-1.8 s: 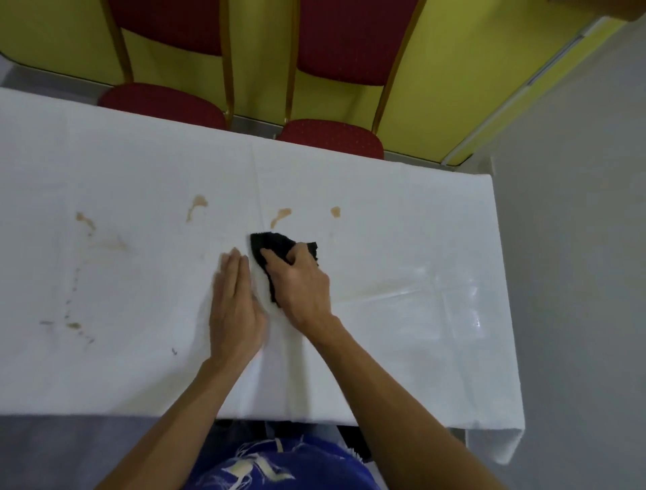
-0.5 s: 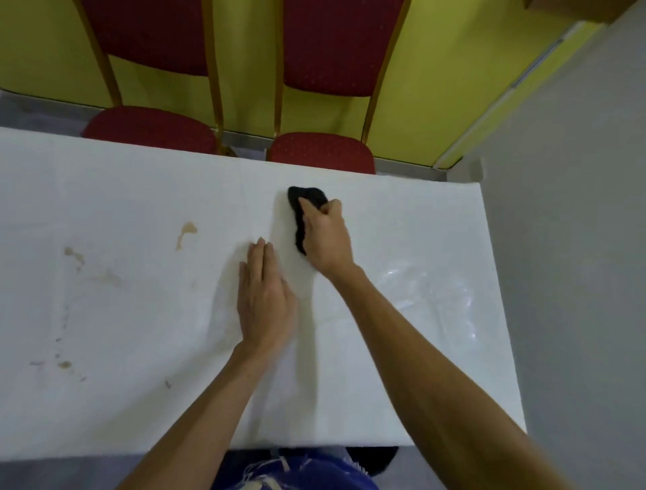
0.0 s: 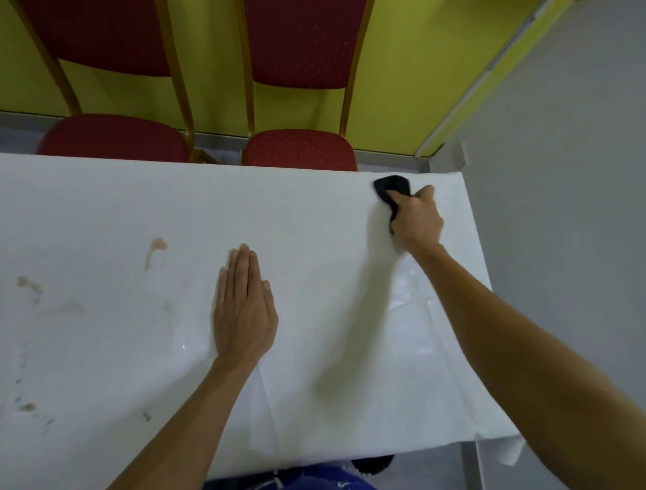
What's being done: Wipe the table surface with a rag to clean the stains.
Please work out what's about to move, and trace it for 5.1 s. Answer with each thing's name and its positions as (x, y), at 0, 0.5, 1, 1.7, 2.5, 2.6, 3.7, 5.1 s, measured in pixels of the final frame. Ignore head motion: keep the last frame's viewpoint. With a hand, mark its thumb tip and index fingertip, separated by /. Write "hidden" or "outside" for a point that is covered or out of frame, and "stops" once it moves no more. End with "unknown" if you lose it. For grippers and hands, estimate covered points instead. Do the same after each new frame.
black rag: (395, 194) (267, 205) (445, 195) (394, 211) (402, 232) (440, 229) (336, 301) (331, 361)
left hand: (260, 282)/(245, 255) (258, 284)/(245, 255) (257, 283)/(243, 254) (259, 283)/(244, 254) (263, 283)/(249, 256) (262, 281)/(248, 254) (316, 336)/(302, 300) (294, 371)/(282, 330)
right hand: (397, 210)/(392, 186) (270, 226)/(255, 203) (439, 219)/(442, 191) (394, 225)/(389, 195) (393, 252)/(405, 243) (440, 253)/(438, 223) (327, 322)/(323, 296) (321, 394)/(323, 350)

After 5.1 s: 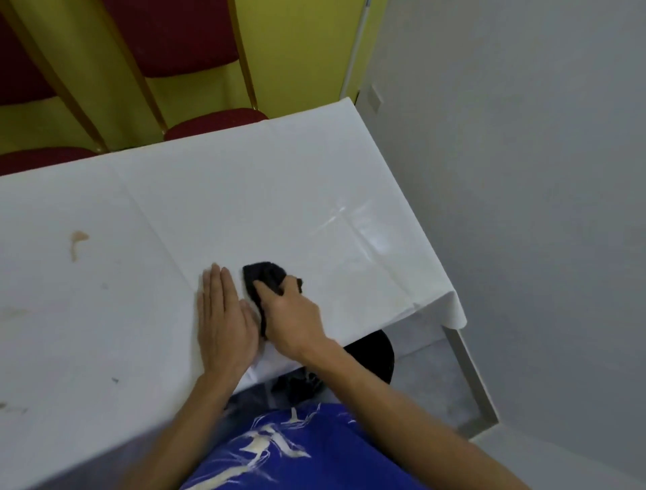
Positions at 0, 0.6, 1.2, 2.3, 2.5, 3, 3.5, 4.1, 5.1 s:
black rag: (268, 283) (340, 231) (373, 198) (309, 319) (424, 269) (283, 333) (405, 280) (248, 316) (41, 398)
left hand: (238, 302)/(218, 273) (228, 324)/(210, 298) (230, 325)/(210, 297) (230, 325)/(211, 298) (230, 326)/(210, 298) (229, 328)/(210, 300) (238, 325)/(219, 298) outside outside
right hand: (266, 312)/(258, 277) (346, 239)/(340, 221) (388, 216)/(371, 195) (316, 355)/(302, 319) (420, 291)/(418, 263) (299, 373)/(279, 333) (405, 291)/(407, 271) (233, 339)/(244, 311) (29, 434)/(42, 385)

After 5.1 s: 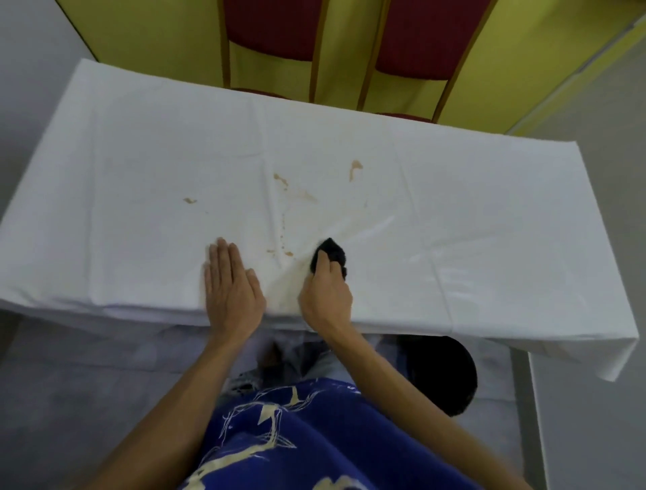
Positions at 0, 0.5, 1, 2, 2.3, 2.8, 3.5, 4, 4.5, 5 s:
black rag: (329, 258) (340, 239) (266, 257) (425, 178) (326, 183) (371, 159) (277, 183) (259, 179) (242, 125) (159, 219)
left hand: (245, 270)/(225, 247) (197, 257)/(174, 238) (194, 262)/(174, 240) (261, 226)/(237, 206) (273, 217)/(254, 196) (271, 217)/(255, 197) (270, 220)/(254, 198) (161, 246)/(136, 236) (132, 262)/(117, 249) (107, 255)/(92, 237)
right hand: (317, 277)/(328, 250) (331, 256)/(345, 232) (286, 275)/(260, 255) (424, 181)/(424, 180) (314, 196)/(316, 183) (377, 170)/(368, 149) (282, 199)/(268, 181) (252, 198)/(256, 177) (242, 129)/(245, 111) (159, 233)/(151, 216)

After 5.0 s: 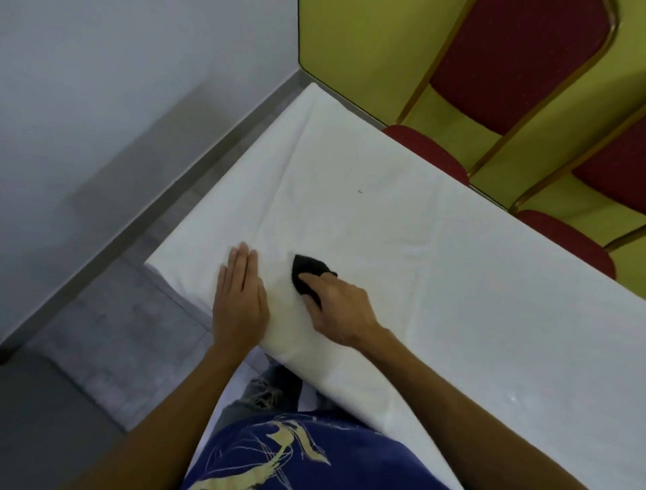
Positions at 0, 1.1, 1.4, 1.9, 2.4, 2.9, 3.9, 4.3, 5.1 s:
black rag: (311, 276) (349, 226) (328, 227) (229, 264) (365, 174) (268, 206) (241, 354) (300, 239) (251, 307)
left hand: (252, 281)/(247, 256) (219, 270)/(218, 247) (218, 273)/(215, 245) (212, 275)/(200, 251) (216, 276)/(203, 251) (223, 269)/(202, 248) (193, 274)/(198, 245) (199, 272)/(200, 250) (205, 259)/(208, 238)
right hand: (306, 292)/(304, 267) (358, 227)/(354, 214) (320, 242)/(326, 228) (232, 282)/(228, 265) (370, 175)/(367, 154) (279, 220)/(259, 200) (234, 335)/(224, 328) (297, 224)/(307, 210) (241, 319)/(241, 294)

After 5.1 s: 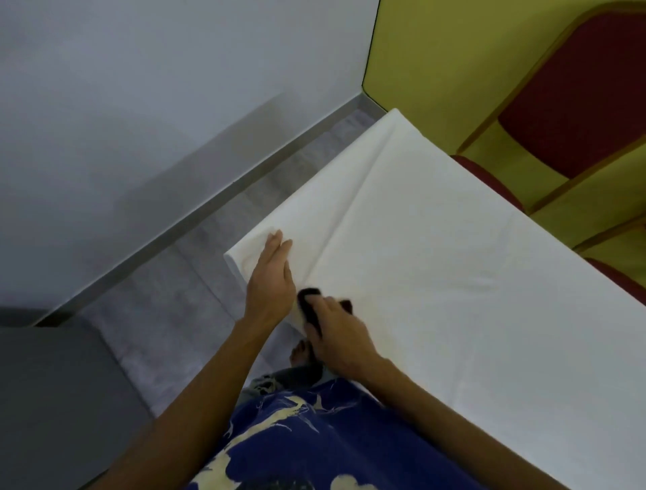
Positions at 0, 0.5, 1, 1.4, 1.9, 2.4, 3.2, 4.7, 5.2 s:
black rag: (317, 311) (474, 236) (374, 277) (408, 299) (340, 272) (470, 305) (387, 270) (474, 253) (545, 299)
left hand: (281, 259)/(285, 240) (329, 266)/(320, 243) (326, 268)/(317, 243) (324, 272)/(315, 245) (322, 271)/(316, 241) (320, 269)/(316, 242) (329, 271)/(332, 242) (351, 277)/(344, 248) (350, 278)/(343, 249)
right hand: (308, 322)/(308, 297) (477, 223)/(483, 216) (365, 285)/(372, 265) (410, 310)/(410, 283) (340, 281)/(345, 260) (491, 296)/(497, 278) (363, 286)/(386, 265) (477, 261)/(488, 239) (568, 305)/(566, 298)

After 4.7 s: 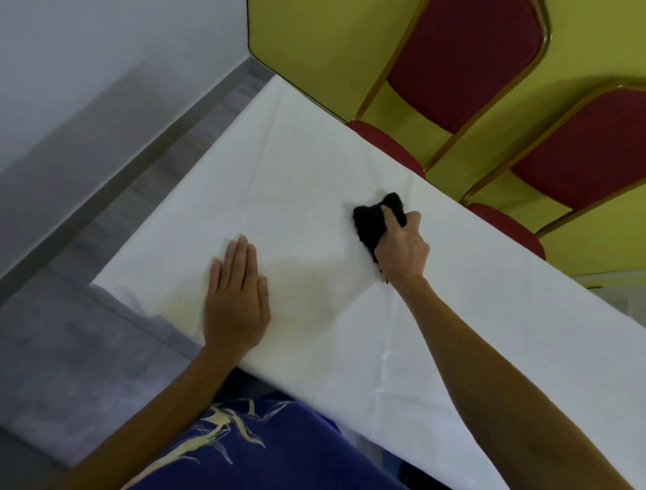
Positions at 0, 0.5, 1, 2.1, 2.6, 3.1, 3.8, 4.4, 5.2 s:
black rag: (378, 223) (443, 254) (326, 272) (308, 316) (358, 318) (281, 339) (475, 438) (450, 435) (424, 354)
left hand: (258, 277)/(245, 246) (258, 278)/(244, 247) (250, 278)/(245, 247) (234, 282)/(233, 251) (211, 290)/(205, 259) (196, 293)/(192, 262) (301, 345)/(294, 310) (383, 369)/(373, 335) (362, 315)/(358, 286)
right hand: (382, 231)/(388, 207) (461, 256)/(459, 249) (332, 265)/(339, 246) (320, 320)/(316, 292) (383, 308)/(379, 292) (292, 360)/(287, 315) (491, 439)/(498, 411) (454, 444)/(459, 406) (431, 355)/(428, 330)

